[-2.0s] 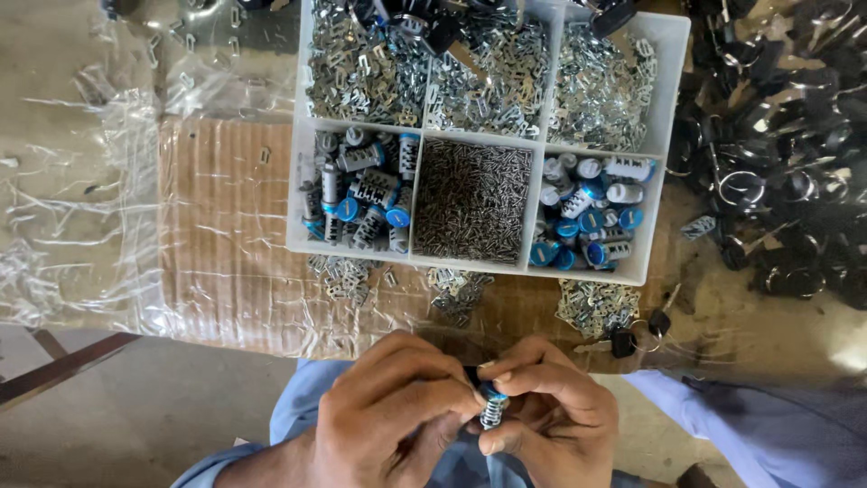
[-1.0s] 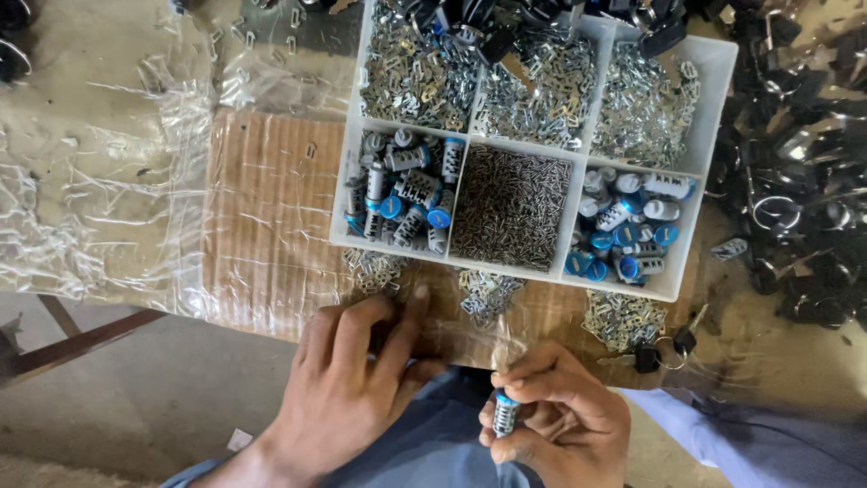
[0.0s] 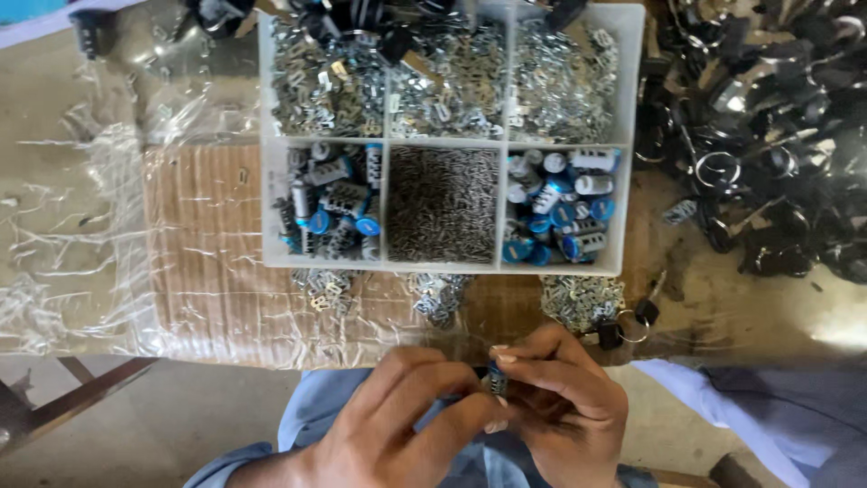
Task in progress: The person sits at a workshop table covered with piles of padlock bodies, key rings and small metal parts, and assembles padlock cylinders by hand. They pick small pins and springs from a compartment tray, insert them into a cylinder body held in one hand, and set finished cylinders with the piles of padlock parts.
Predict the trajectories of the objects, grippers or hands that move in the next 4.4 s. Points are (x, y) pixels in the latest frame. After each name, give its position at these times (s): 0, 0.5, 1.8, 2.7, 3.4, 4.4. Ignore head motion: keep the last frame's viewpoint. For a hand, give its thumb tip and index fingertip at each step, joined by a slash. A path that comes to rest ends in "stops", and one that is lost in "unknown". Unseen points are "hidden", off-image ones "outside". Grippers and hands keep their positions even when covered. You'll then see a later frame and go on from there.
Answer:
grey lock cylinder with blue cap: (497, 380) (516, 431) (503, 411) hidden hidden hidden
pair of black-headed keys on a ring: (627, 324) (627, 324) (470, 398) hidden hidden hidden
grey lock cylinder with blue cap: (593, 184) (593, 184) (593, 184) (586, 200) (548, 190) (516, 225)
left hand: (464, 421)/(481, 400) (515, 446)/(522, 418) (465, 441)/(453, 427) (420, 260)/(424, 236) (475, 229)/(450, 226) (479, 245)/(484, 218)
right hand: (485, 411)/(504, 361) (521, 448)/(530, 397) (519, 420)/(511, 387) (586, 225)/(589, 196) (577, 193)/(566, 159) (510, 255)/(532, 205)

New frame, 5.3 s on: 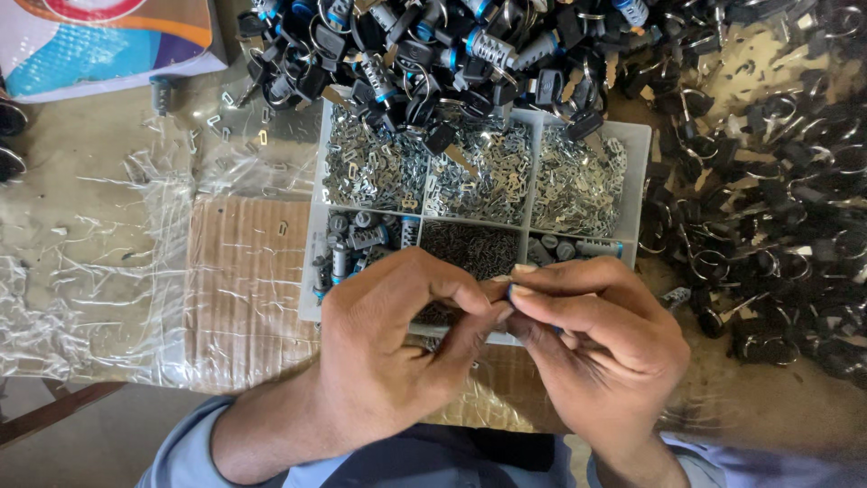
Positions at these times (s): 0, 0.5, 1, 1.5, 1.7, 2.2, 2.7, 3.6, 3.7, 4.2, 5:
grey lock cylinder with blue cap: (511, 291) (520, 287) (544, 266) (523, 287) (523, 293) (538, 277) (528, 294) (523, 298) (527, 298) (515, 296) (592, 472)
left hand: (492, 307)/(467, 300) (485, 302)/(465, 285) (480, 285)/(469, 259) (495, 297)/(501, 278) (501, 304)/(501, 285) (484, 278)/(472, 268) (495, 306)/(491, 291) (490, 309)/(475, 294) (491, 311)/(477, 294) (481, 314)/(472, 289) (712, 294)/(710, 275)
right hand: (513, 313)/(527, 288) (515, 310)/(537, 266) (529, 295)/(551, 243) (522, 303)/(545, 268) (520, 309)/(542, 277) (529, 300)/(554, 257) (519, 312)/(544, 281) (521, 314)/(541, 287) (522, 313)/(542, 290) (519, 317)/(534, 288) outside/(613, 458)

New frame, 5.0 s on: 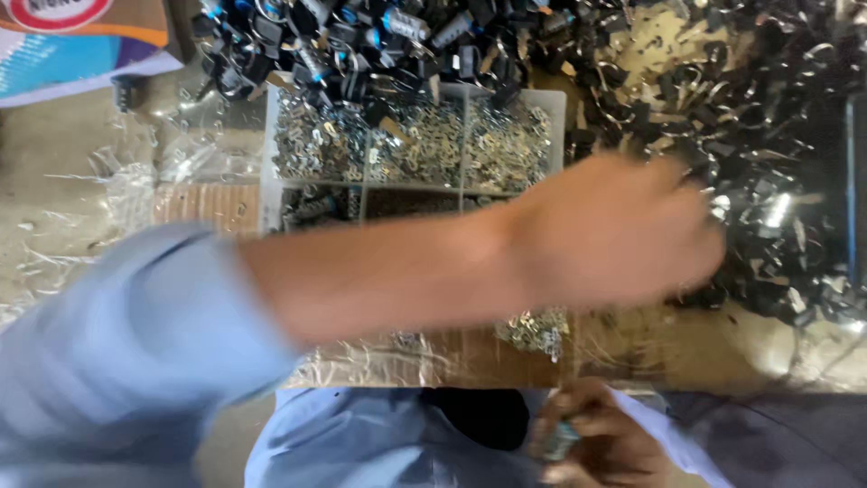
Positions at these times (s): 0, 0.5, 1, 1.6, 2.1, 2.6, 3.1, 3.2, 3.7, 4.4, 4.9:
grey lock cylinder with blue cap: (559, 439) (536, 419) (549, 401) (554, 420) (642, 367) (608, 304) (525, 459) (518, 444) (520, 461) (479, 434) (438, 442)
pair of black-headed keys on a ring: hidden hidden hidden hidden (602, 375) (564, 360) stops
left hand: (644, 248)/(640, 230) (766, 151)/(767, 153) (555, 314)/(588, 285) (536, 315)/(539, 293) (550, 399)/(563, 381) (478, 378)/(490, 346) (459, 415)/(472, 384) (450, 429)/(466, 402) (447, 435)/(468, 401) (462, 423)/(456, 413) (400, 425)/(388, 387)
right hand: (540, 461)/(571, 416) (524, 444)/(552, 416) (530, 424)/(558, 393) (542, 441)/(572, 411) (624, 391)/(676, 371) (586, 323)/(629, 303) (511, 487)/(542, 443) (506, 475)/(534, 434) (504, 487)/(532, 442) (472, 455)/(486, 412) (434, 469)/(443, 415)

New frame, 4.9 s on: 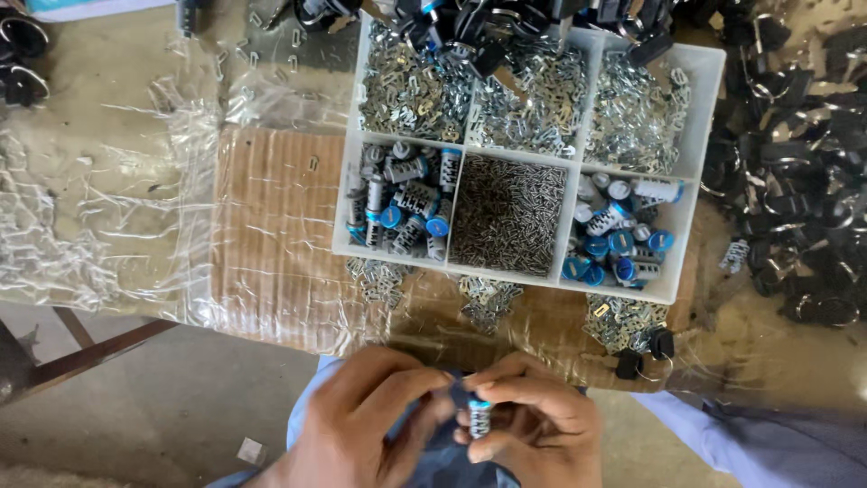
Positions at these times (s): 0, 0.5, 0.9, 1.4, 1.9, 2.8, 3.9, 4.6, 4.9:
grey lock cylinder with blue cap: (480, 418) (486, 420) (485, 417) (486, 414) (490, 419) (511, 399) (532, 422) (584, 451) (566, 445)
left hand: (445, 398)/(436, 357) (431, 344)/(412, 287) (428, 340)/(405, 282) (430, 353)/(410, 294) (436, 379)/(417, 303) (460, 424)/(465, 420) (488, 441)/(486, 431) (537, 403)/(569, 361) (512, 401)/(539, 379)
right hand: (472, 443)/(487, 391) (473, 444)/(490, 392) (471, 443)/(491, 392) (481, 444)/(496, 393) (476, 438)/(495, 391) (501, 427)/(519, 375) (519, 452)/(541, 399) (570, 475)/(593, 429) (553, 471)/(578, 427)

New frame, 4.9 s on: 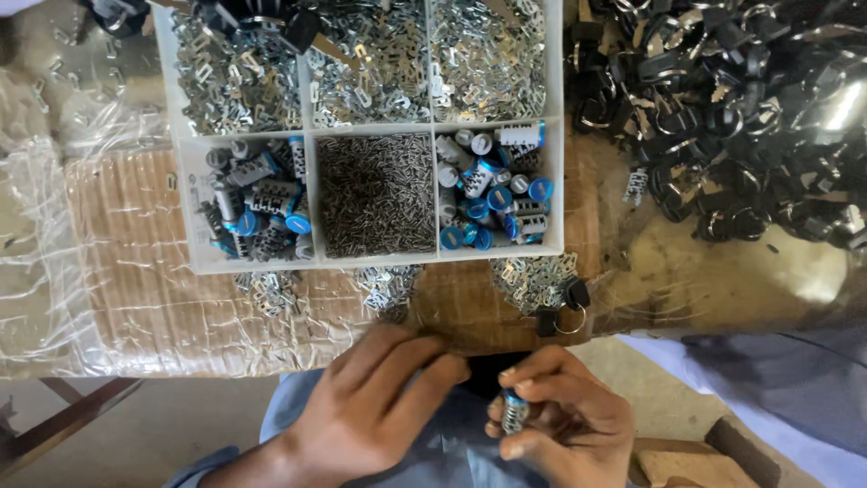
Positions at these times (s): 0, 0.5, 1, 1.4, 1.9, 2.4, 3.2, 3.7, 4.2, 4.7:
grey lock cylinder with blue cap: (513, 411) (467, 401) (473, 410) (486, 406) (473, 393) (473, 449) (555, 422) (489, 384) (497, 392) (654, 363)
pair of black-headed keys on a ring: (562, 310) (562, 310) (562, 310) (562, 310) (562, 310) (562, 310) (562, 310) (562, 310) (562, 310) (581, 300)
left hand: (437, 381)/(455, 355) (429, 445)/(441, 424) (387, 388)/(400, 354) (397, 390)/(398, 372) (448, 412)/(442, 408) (457, 463)/(460, 441) (472, 378)/(481, 349) (466, 420)/(469, 410) (477, 420)/(485, 407) (532, 372)/(556, 325)
right hand: (504, 440)/(522, 391) (463, 435)/(469, 390) (461, 429)/(475, 383) (469, 426)/(486, 379) (468, 422)/(479, 370) (479, 474)/(485, 430) (537, 448)/(560, 395) (485, 415)/(496, 367) (493, 420)/(506, 377) (665, 381)/(664, 358)

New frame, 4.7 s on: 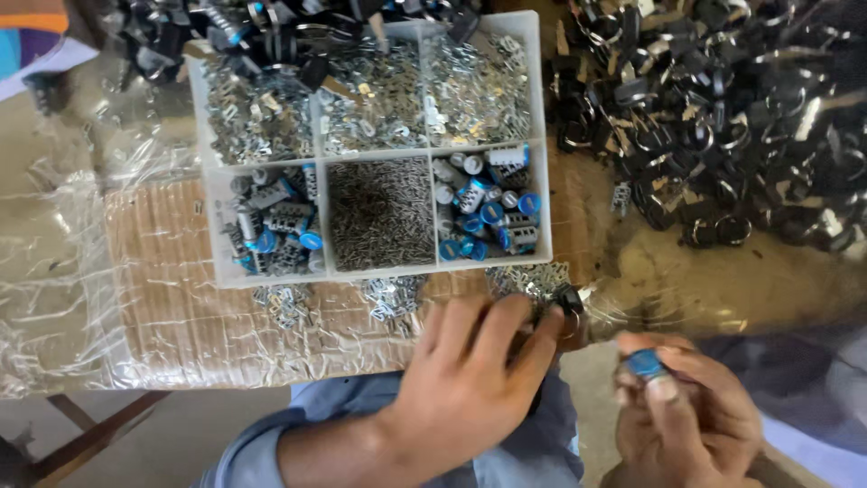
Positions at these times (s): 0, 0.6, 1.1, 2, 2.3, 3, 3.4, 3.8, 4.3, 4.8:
grey lock cylinder with blue cap: (648, 367) (452, 381) (488, 388) hidden hidden hidden hidden hidden hidden hidden
pair of black-headed keys on a ring: (566, 304) (368, 389) (421, 415) hidden hidden hidden hidden hidden hidden hidden
grey lock cylinder with blue cap: hidden hidden hidden (447, 188) (451, 191) (447, 223) (442, 228) (439, 236) stops
left hand: (521, 375)/(541, 327) (429, 386)/(402, 365) (475, 417)/(463, 396) (385, 225)/(390, 197) (409, 236)/(400, 225) (410, 240)/(398, 222) (405, 245)/(396, 229) (407, 233)/(383, 216) (420, 248)/(383, 243) (423, 254)/(382, 250)
right hand: (659, 385)/(657, 362) (474, 384)/(474, 367) (485, 423)/(486, 383) (458, 196)/(459, 160) (450, 229)/(458, 173) (454, 244)/(457, 200) (454, 246)/(452, 207) (451, 250)/(454, 206) (449, 256)/(462, 220) (444, 253)/(454, 219)

